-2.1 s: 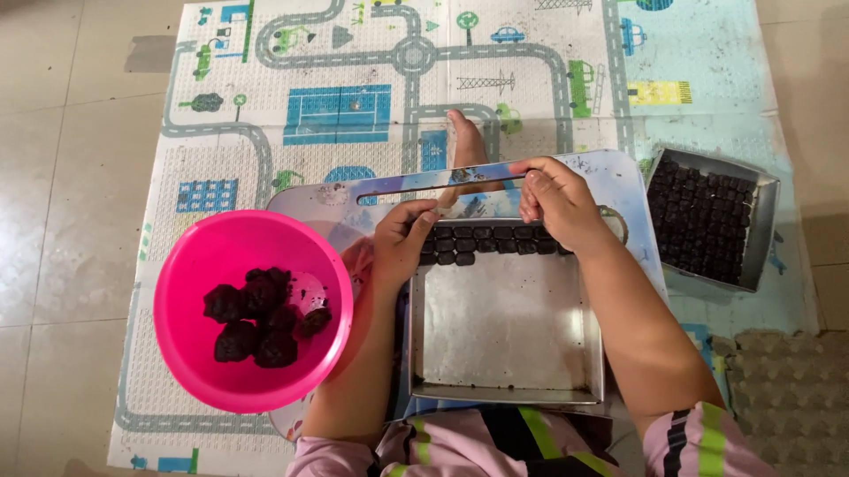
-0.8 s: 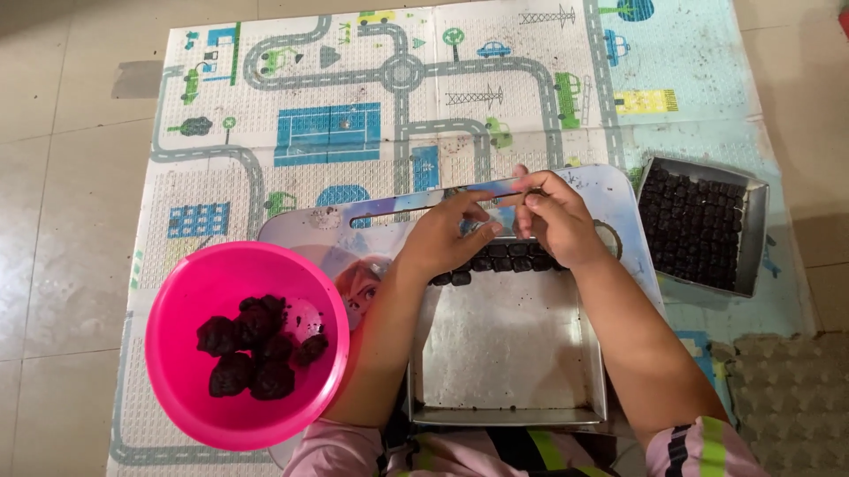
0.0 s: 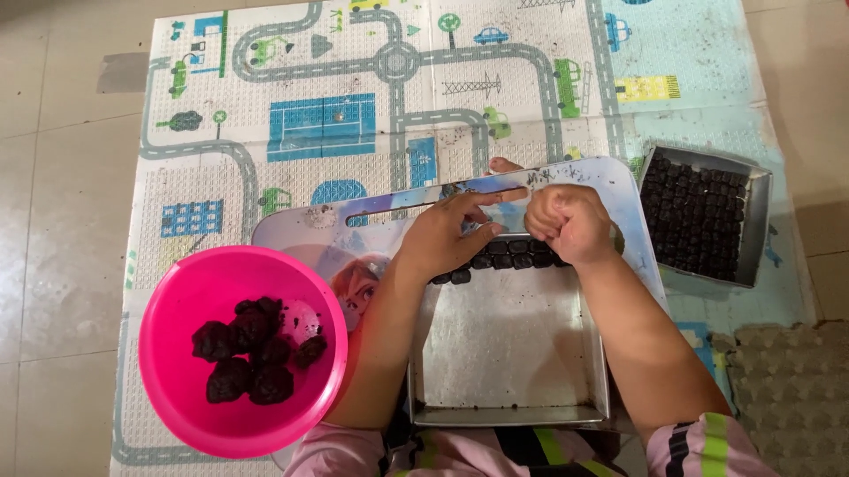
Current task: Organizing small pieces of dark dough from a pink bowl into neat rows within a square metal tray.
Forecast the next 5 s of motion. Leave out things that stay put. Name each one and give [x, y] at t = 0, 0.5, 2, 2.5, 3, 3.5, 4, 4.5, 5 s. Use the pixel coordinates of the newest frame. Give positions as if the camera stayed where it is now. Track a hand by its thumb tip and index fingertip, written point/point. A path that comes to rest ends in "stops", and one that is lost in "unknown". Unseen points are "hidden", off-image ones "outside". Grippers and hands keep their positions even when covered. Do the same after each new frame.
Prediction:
small dark dough piece: [517, 201] [505, 206] hidden [486, 216] [489, 218] [493, 220] stops
left hand: [494, 227]/[493, 200] [492, 231]/[487, 191] [497, 230]/[486, 231] [491, 218]/[490, 221] [491, 222]/[488, 232] [490, 220]/[487, 234] [495, 220]/[486, 238] [496, 221]/[488, 237] [494, 222]/[486, 229]
right hand: [554, 203]/[554, 223] [515, 203]/[501, 192] [487, 228]/[477, 218] [485, 223]/[476, 204] [484, 233]/[477, 212] [490, 235]/[484, 213] [490, 240]/[491, 217] [493, 235]/[493, 216] [494, 230]/[485, 210]

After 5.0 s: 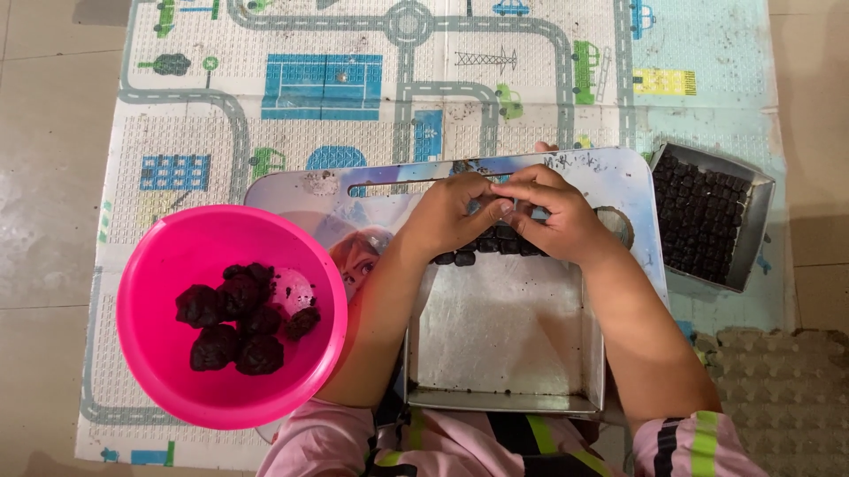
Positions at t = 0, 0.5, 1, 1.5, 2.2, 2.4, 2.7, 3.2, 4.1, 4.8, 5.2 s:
right hand: [503, 209]/[496, 187] [500, 215]/[500, 194] [502, 217]/[506, 196] [500, 216]/[497, 191] [500, 212]/[497, 193] [502, 217]/[511, 203] [496, 220]/[501, 196] [499, 216]/[498, 190] [500, 212]/[493, 185] [500, 215]/[497, 176] [502, 218]/[503, 169]

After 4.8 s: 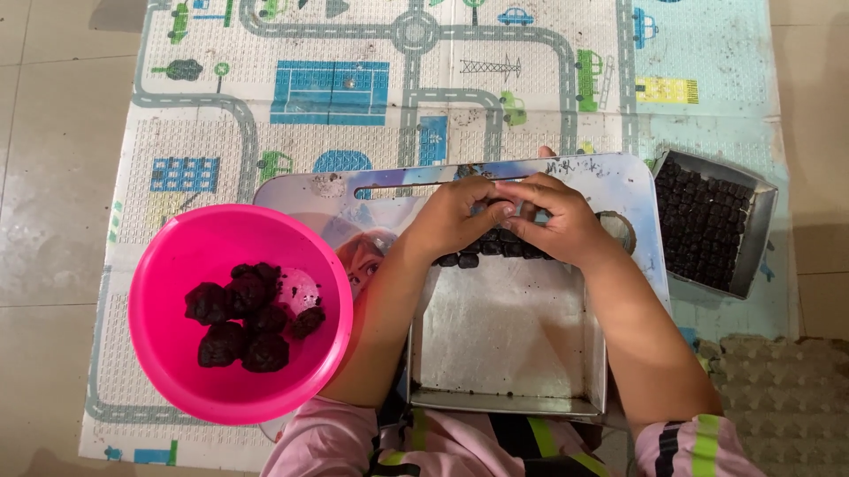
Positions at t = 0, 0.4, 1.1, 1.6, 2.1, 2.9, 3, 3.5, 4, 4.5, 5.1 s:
left hand: [509, 207]/[505, 208] [504, 200]/[506, 200] [511, 208]/[507, 202] [515, 208]/[511, 197] [511, 203]/[510, 196] [515, 206]/[514, 193] [515, 205]/[515, 194] [514, 206]/[516, 191] [511, 201]/[509, 188] [507, 196]/[508, 195] [505, 196]/[504, 194]
right hand: [504, 220]/[500, 181] [505, 222]/[507, 174] [509, 214]/[507, 187] [509, 211]/[508, 190] [512, 205]/[508, 192] [514, 207]/[511, 193] [513, 208]/[512, 193] [510, 216]/[513, 197] [512, 210]/[517, 208] stops

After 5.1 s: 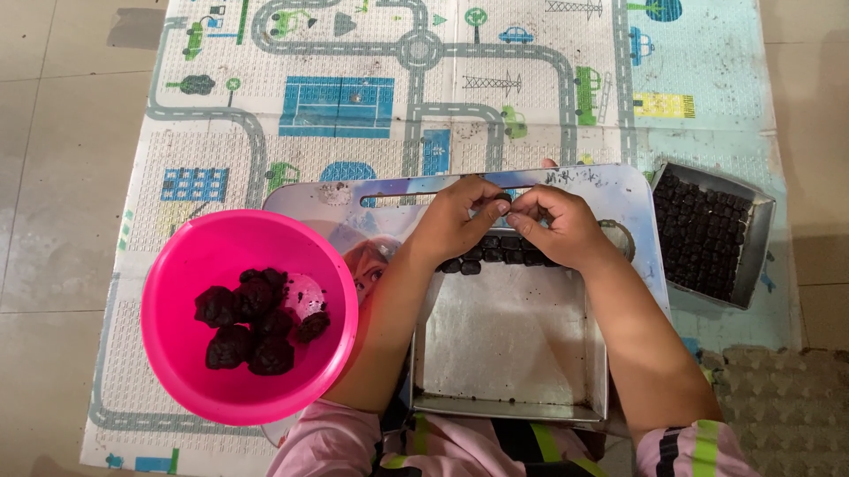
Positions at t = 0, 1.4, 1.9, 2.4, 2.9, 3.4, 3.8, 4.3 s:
right hand: [511, 216]/[512, 213] [527, 203]/[523, 204] [522, 207]/[518, 208] [523, 209]/[523, 201] [526, 206]/[525, 200] [524, 208]/[524, 202] [520, 213]/[525, 187] [514, 215]/[518, 191]

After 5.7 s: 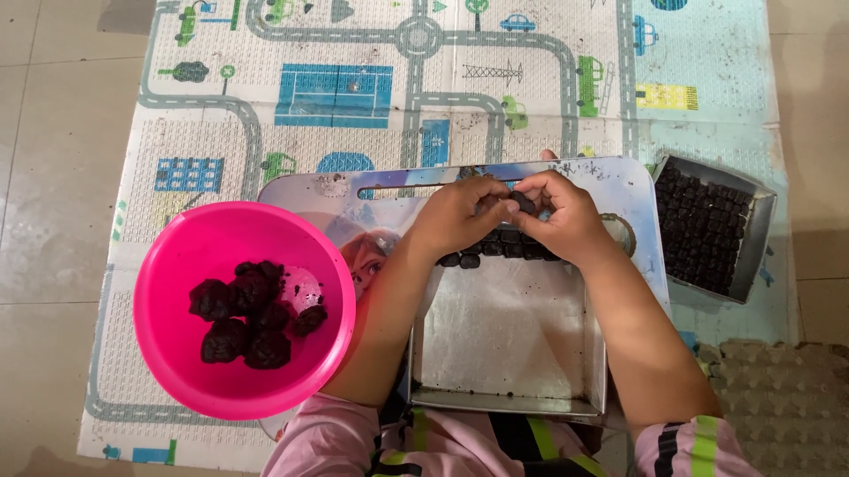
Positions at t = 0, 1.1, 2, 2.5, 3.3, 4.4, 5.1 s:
small dark dough piece: [521, 203] [513, 194] [503, 194] [506, 199] hidden hidden hidden
left hand: [504, 199]/[509, 200] [505, 199]/[499, 201] [506, 203]/[502, 204] [510, 203]/[486, 225] [511, 206]/[484, 231] [511, 204]/[486, 233] [514, 207]/[499, 227]
right hand: [509, 212]/[518, 187] [528, 202]/[524, 184] [512, 215]/[517, 189] [507, 221]/[506, 186] [505, 220]/[501, 193] [504, 219]/[505, 197] [506, 209]/[503, 201]

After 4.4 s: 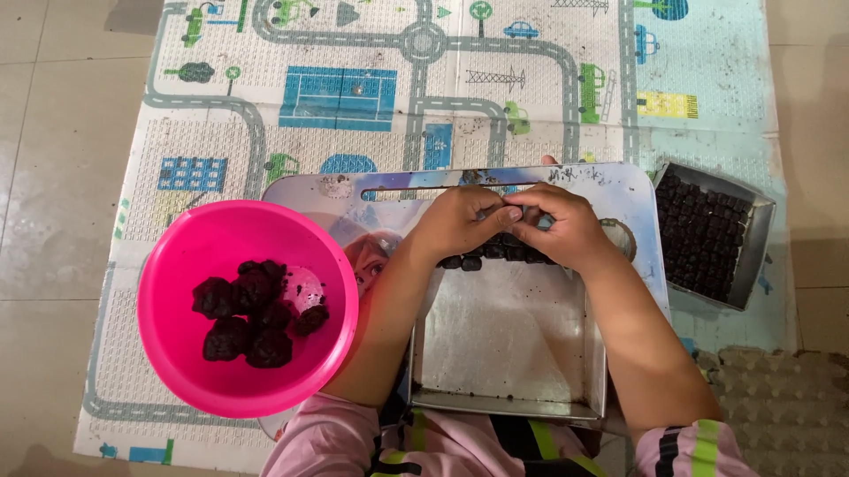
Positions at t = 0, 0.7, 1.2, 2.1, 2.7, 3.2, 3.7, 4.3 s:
left hand: [514, 207]/[488, 235] [517, 210]/[501, 230] [515, 205]/[506, 220] [508, 204]/[507, 196] stops
right hand: [506, 222]/[508, 201] [509, 212]/[506, 204] [510, 216]/[509, 195] [529, 203]/[528, 194] [528, 204]/[526, 193] [527, 204]/[524, 191] [522, 213]/[525, 191] [528, 209]/[527, 194]

